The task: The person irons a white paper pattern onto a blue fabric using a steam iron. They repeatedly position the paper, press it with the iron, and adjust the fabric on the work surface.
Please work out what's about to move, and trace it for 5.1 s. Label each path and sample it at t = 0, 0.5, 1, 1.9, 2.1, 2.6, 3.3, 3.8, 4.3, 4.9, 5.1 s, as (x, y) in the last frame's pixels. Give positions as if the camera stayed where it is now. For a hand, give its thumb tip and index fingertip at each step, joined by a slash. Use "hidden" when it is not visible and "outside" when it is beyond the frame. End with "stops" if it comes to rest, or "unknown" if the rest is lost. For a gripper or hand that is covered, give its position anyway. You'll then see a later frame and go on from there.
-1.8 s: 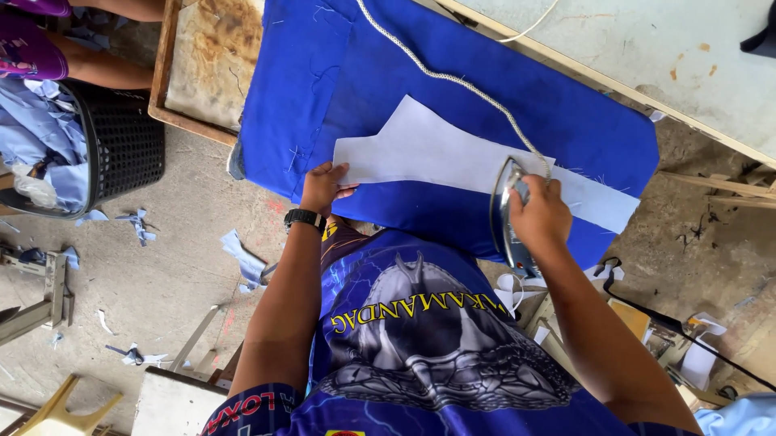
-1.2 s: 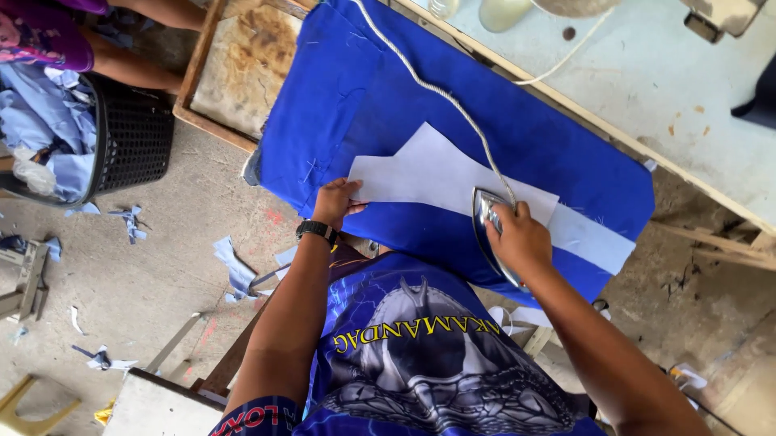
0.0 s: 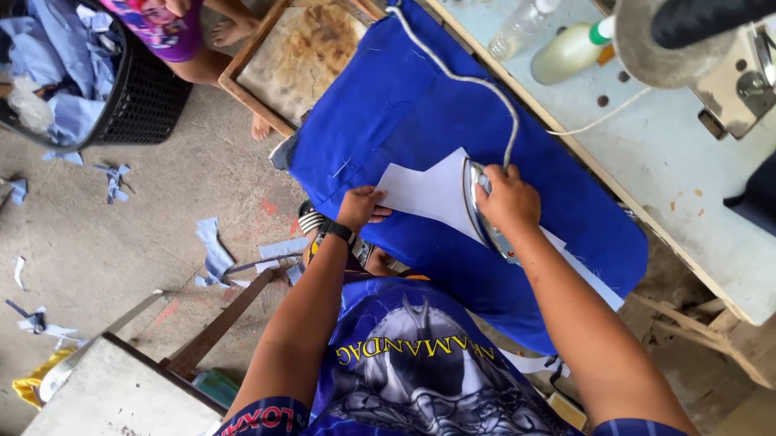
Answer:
silver steam iron: (487, 210) (460, 215) (448, 211) (470, 229) (470, 228) (471, 241) (486, 232) (472, 183) (466, 218) (419, 194) (418, 220)
white paper pattern: (457, 200) (457, 198) (465, 201) (455, 194) (454, 193) (463, 191) (465, 194) (449, 199) (470, 197) (478, 208) (473, 203)
left hand: (386, 191)/(388, 193) (385, 186)/(389, 190) (385, 186)/(388, 191) (385, 186)/(388, 190) (385, 186)/(388, 190) (385, 187)/(388, 190) (388, 186)/(388, 190) (383, 193)/(385, 194) (377, 193)/(379, 196) (374, 196)/(375, 200) (368, 200)/(365, 203)
right hand: (479, 189)/(491, 175) (454, 197)/(467, 182) (442, 190)/(455, 178) (470, 208)/(485, 195) (469, 206)/(484, 194) (465, 223)/(480, 211) (479, 220)/(493, 208) (463, 161)/(476, 147) (458, 202)/(470, 192) (407, 175)/(421, 166) (408, 196)/(423, 188)

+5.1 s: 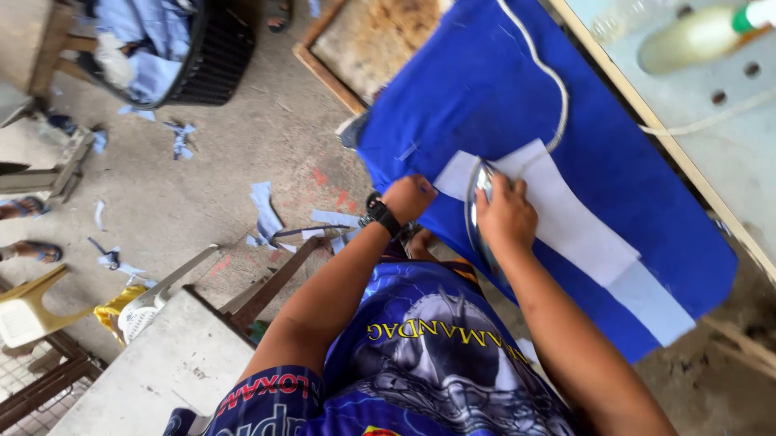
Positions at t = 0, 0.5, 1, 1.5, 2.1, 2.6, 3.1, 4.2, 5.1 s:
silver steam iron: (485, 218) (469, 189) (465, 210) (457, 213) (441, 205) (436, 197) (438, 210) (515, 177) (531, 213)
left hand: (433, 191)/(428, 192) (370, 224)/(361, 228) (319, 242)/(314, 247) (318, 238)/(316, 240) (326, 231)/(322, 233) (329, 237)/(326, 234) (334, 228)/(330, 229) (455, 173)/(446, 160) (453, 187)/(453, 185)
right hand: (478, 193)/(494, 185) (469, 155)/(487, 145) (475, 170)/(493, 160) (467, 185)/(486, 172) (456, 173)/(474, 164) (449, 166)/(467, 159) (446, 180)/(464, 173) (530, 145)/(547, 135) (537, 181)/(555, 171)

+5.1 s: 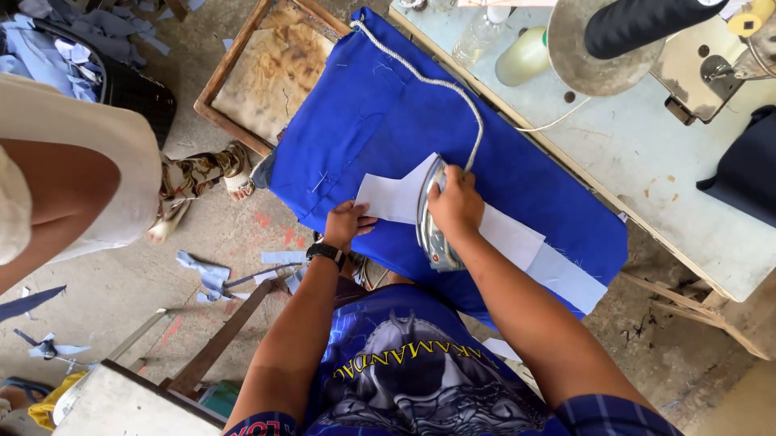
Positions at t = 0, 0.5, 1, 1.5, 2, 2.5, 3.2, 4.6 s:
silver steam iron: (436, 216) (474, 237) (506, 263) (462, 217) (449, 222) (419, 182) (392, 198) (361, 225)
white paper pattern: (449, 212) (448, 203) (453, 206) (432, 201) (423, 200) (428, 211) (415, 199) (437, 207)
left hand: (367, 204)/(369, 202) (380, 204)/(373, 201) (369, 203)/(366, 202) (358, 203)/(362, 203) (357, 203)/(363, 203) (355, 207)/(361, 206) (351, 206)/(355, 212) (332, 228)/(296, 171)
right hand: (435, 186)/(449, 175) (471, 212)/(482, 197) (499, 241)/(510, 226) (452, 196)/(460, 180) (441, 214)/(440, 196) (408, 173)/(414, 157) (373, 197)/(381, 186) (351, 213)/(364, 204)

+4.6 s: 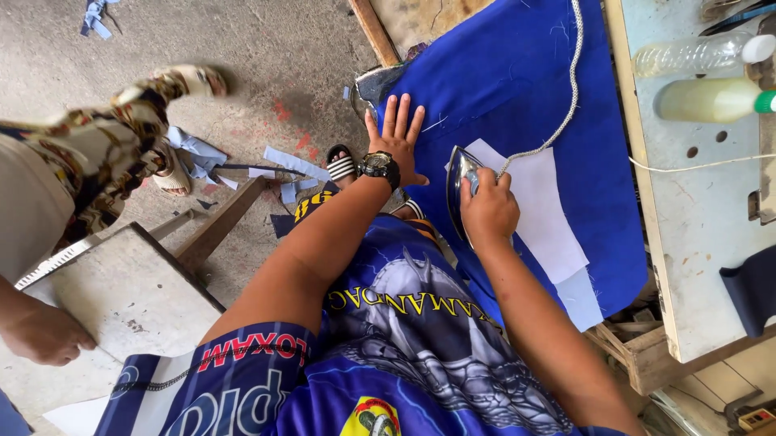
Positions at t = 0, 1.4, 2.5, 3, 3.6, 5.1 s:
silver steam iron: (467, 197) (479, 220) (484, 181) (473, 203) (460, 200) (541, 191)
left hand: (426, 183)/(420, 107) (408, 178)/(418, 110) (405, 177)/(415, 112) (405, 176)/(415, 111) (405, 179)/(416, 112) (464, 159)/(458, 158)
right hand: (463, 180)/(480, 177) (469, 207)/(486, 205) (483, 161)/(501, 164) (468, 188)/(485, 190) (452, 190)/(469, 190) (535, 165)/(552, 165)

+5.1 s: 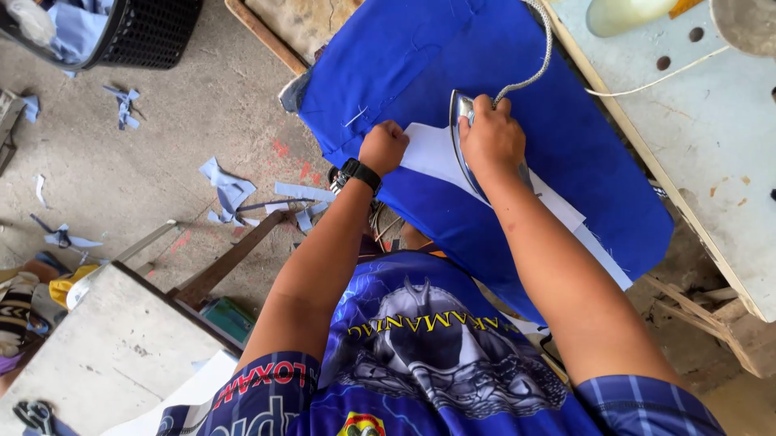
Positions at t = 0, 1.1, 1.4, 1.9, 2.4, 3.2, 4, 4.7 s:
silver steam iron: (477, 145) (471, 148) (452, 154) (443, 162) (422, 135) (407, 157) (531, 230) (569, 225)
white paper pattern: (479, 172) (464, 165) (469, 159) (478, 152) (483, 170) stops
left hand: (405, 137)/(401, 139) (405, 147)/(407, 149) (398, 147)/(401, 148) (388, 153)/(396, 156) (364, 171)/(371, 178) (326, 275)/(329, 280) (481, 188)/(478, 152) (486, 186)/(469, 144)
right hand: (461, 121)/(479, 115) (457, 130)/(473, 121) (438, 139)/(455, 130) (424, 152)/(440, 143) (402, 112)/(410, 98) (380, 139)/(389, 122) (524, 215)/(541, 209) (566, 205)/(582, 199)

